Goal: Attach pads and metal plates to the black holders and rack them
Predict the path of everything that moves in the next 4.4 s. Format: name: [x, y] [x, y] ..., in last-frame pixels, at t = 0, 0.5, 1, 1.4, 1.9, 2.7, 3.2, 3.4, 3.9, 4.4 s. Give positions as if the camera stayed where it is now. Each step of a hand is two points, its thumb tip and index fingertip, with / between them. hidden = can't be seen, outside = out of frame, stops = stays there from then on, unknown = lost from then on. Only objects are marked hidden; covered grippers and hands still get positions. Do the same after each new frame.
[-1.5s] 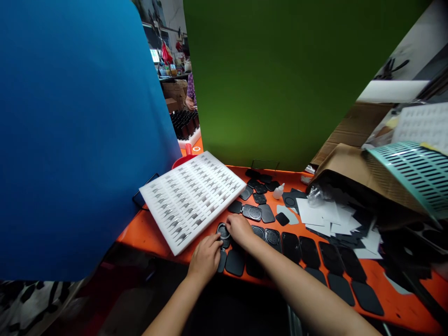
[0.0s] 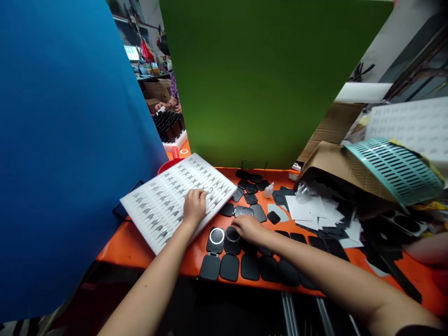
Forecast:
thin silver metal ring: hidden [211, 212] [241, 214] [252, 235] stops
thin silver metal ring: hidden hidden hidden hidden [218, 204] [268, 234] stops
thin silver metal ring: hidden hidden hidden hidden hidden hidden [230, 204] [241, 216] hidden hidden
left hand: [203, 194]/[205, 194] [203, 210]/[204, 211] [216, 204]/[216, 203] [208, 193]/[206, 193] [215, 206]/[212, 209] [226, 187]/[224, 189] [225, 204]/[224, 205] [237, 214]/[236, 215] [263, 236]/[264, 241] [269, 250]/[269, 245]
right hand: [233, 224]/[232, 226] [234, 224]/[234, 226] [247, 213]/[244, 215] [258, 228]/[256, 232] [255, 224]/[253, 225] [276, 230]/[273, 232] [273, 230]/[272, 234] [272, 230]/[270, 230] [282, 230]/[275, 226] [277, 239]/[268, 232]

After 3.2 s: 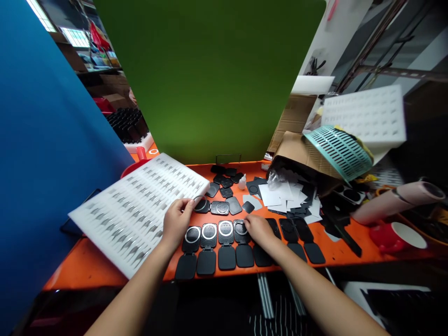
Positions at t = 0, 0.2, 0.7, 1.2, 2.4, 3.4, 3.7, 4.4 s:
thin silver metal ring: [199, 202] [211, 212] hidden hidden hidden [252, 247] [257, 226] [256, 227]
left hand: [192, 202]/[193, 203] [205, 210]/[206, 212] [234, 227]/[236, 231] [241, 239]/[242, 234] [239, 242]/[240, 244] [244, 264]/[244, 235] [245, 265]/[249, 257] [246, 242]/[248, 231]
right hand: [246, 220]/[246, 224] [245, 219]/[244, 220] [252, 219]/[247, 216] [249, 227]/[242, 222] [243, 236]/[240, 224] [263, 246]/[256, 245] [263, 221]/[258, 220] [256, 214]/[252, 212]

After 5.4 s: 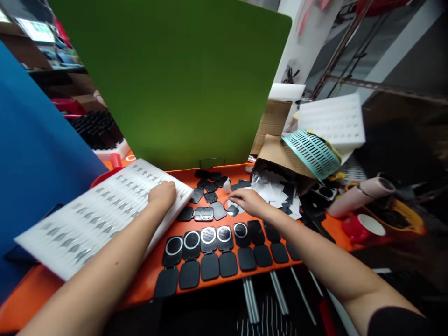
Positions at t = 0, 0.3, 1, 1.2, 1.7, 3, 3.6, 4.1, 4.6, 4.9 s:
thin silver metal ring: [230, 203] [255, 226] stops
thin silver metal ring: hidden hidden [222, 231] [248, 250] [271, 224] stops
thin silver metal ring: hidden hidden hidden hidden hidden [177, 186] [290, 225] [285, 223] stops
left hand: [177, 192]/[173, 191] [174, 189]/[171, 191] [228, 235]/[226, 239] [247, 245]/[246, 250] [213, 242]/[211, 238] [178, 189]/[178, 192] [253, 258]/[253, 250] [243, 265]/[242, 259] [237, 267]/[236, 259] [239, 267]/[238, 260]
right hand: [231, 199]/[227, 200] [259, 219]/[256, 222] [261, 223]/[255, 221] [262, 240]/[255, 237] [278, 218]/[274, 219] [280, 231]/[275, 229] [294, 221]/[288, 222] [289, 217]/[285, 217] [295, 221]/[291, 221] [298, 230]/[295, 228]

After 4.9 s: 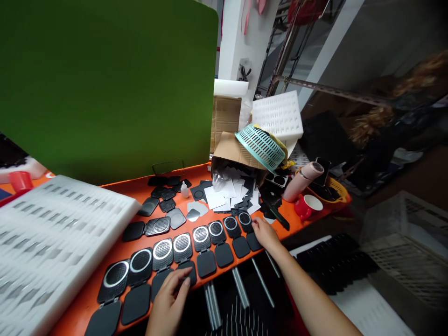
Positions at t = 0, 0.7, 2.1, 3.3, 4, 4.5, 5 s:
pad sheet with white backing: hidden hidden [211, 284] [269, 261] stops
black adhesive pad: hidden hidden [220, 265] [250, 219] stops
left hand: [189, 281]/[192, 272] [166, 298]/[173, 285] [197, 287]/[202, 284] [262, 253]/[261, 248] stops
right hand: [255, 223]/[253, 221] [213, 203]/[212, 203] [234, 253]/[232, 260] [253, 217]/[255, 218] stops

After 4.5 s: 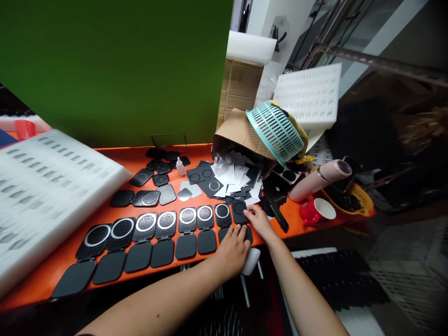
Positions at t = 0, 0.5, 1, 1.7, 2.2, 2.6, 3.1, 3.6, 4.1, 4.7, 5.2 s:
pad sheet with white backing: [251, 260] [251, 260] [251, 257] [213, 229] [183, 301] [209, 311] [231, 261] [229, 259] [229, 260] [229, 259] [227, 263]
black adhesive pad: hidden hidden hidden hidden [223, 230] [225, 244] [225, 214] stops
left hand: [247, 250]/[246, 244] [247, 250]/[247, 244] [245, 246]/[246, 243] [218, 238]/[221, 236] [182, 296]/[205, 279] [202, 298]/[213, 288] [229, 253]/[232, 246] [227, 250]/[230, 245] [225, 249]/[229, 245] [225, 249]/[230, 244] [224, 253]/[229, 245]
right hand: [245, 211]/[246, 212] [245, 211]/[245, 213] [252, 200]/[253, 202] [232, 239]/[227, 239] [237, 239]/[234, 235] [231, 244]/[233, 247] [228, 215]/[229, 216] [228, 216]/[228, 217] [227, 215]/[229, 218] [225, 214]/[228, 217] [233, 193]/[233, 195]

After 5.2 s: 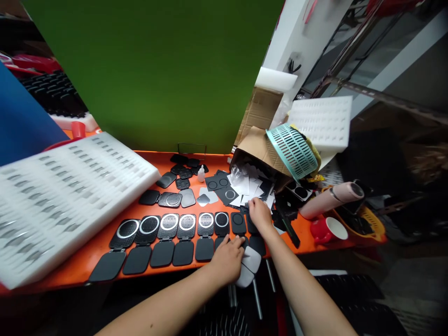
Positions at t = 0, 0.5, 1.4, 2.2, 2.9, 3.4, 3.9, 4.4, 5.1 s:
pad sheet with white backing: [248, 267] [248, 268] [220, 222] [183, 193] stops
black adhesive pad: [238, 222] [238, 222] hidden [211, 240] [211, 248] [210, 250] [212, 249] [211, 245] [211, 244]
black hinged holder: [239, 234] [239, 234] hidden [213, 266] [210, 265] [208, 267] stops
left hand: [241, 259]/[245, 252] [241, 257]/[245, 255] [211, 220]/[213, 219] [221, 257]/[225, 248] [216, 257]/[218, 231] [218, 259]/[220, 238] [220, 262]/[223, 262] [220, 258]/[221, 259] [220, 259]/[218, 256]
right hand: [250, 203]/[249, 205] [250, 214]/[246, 212] [251, 207]/[249, 211] [234, 239]/[226, 229] [227, 249]/[223, 231] [223, 242]/[223, 234] [226, 238]/[228, 240] [224, 236]/[225, 240] [225, 231]/[227, 237]

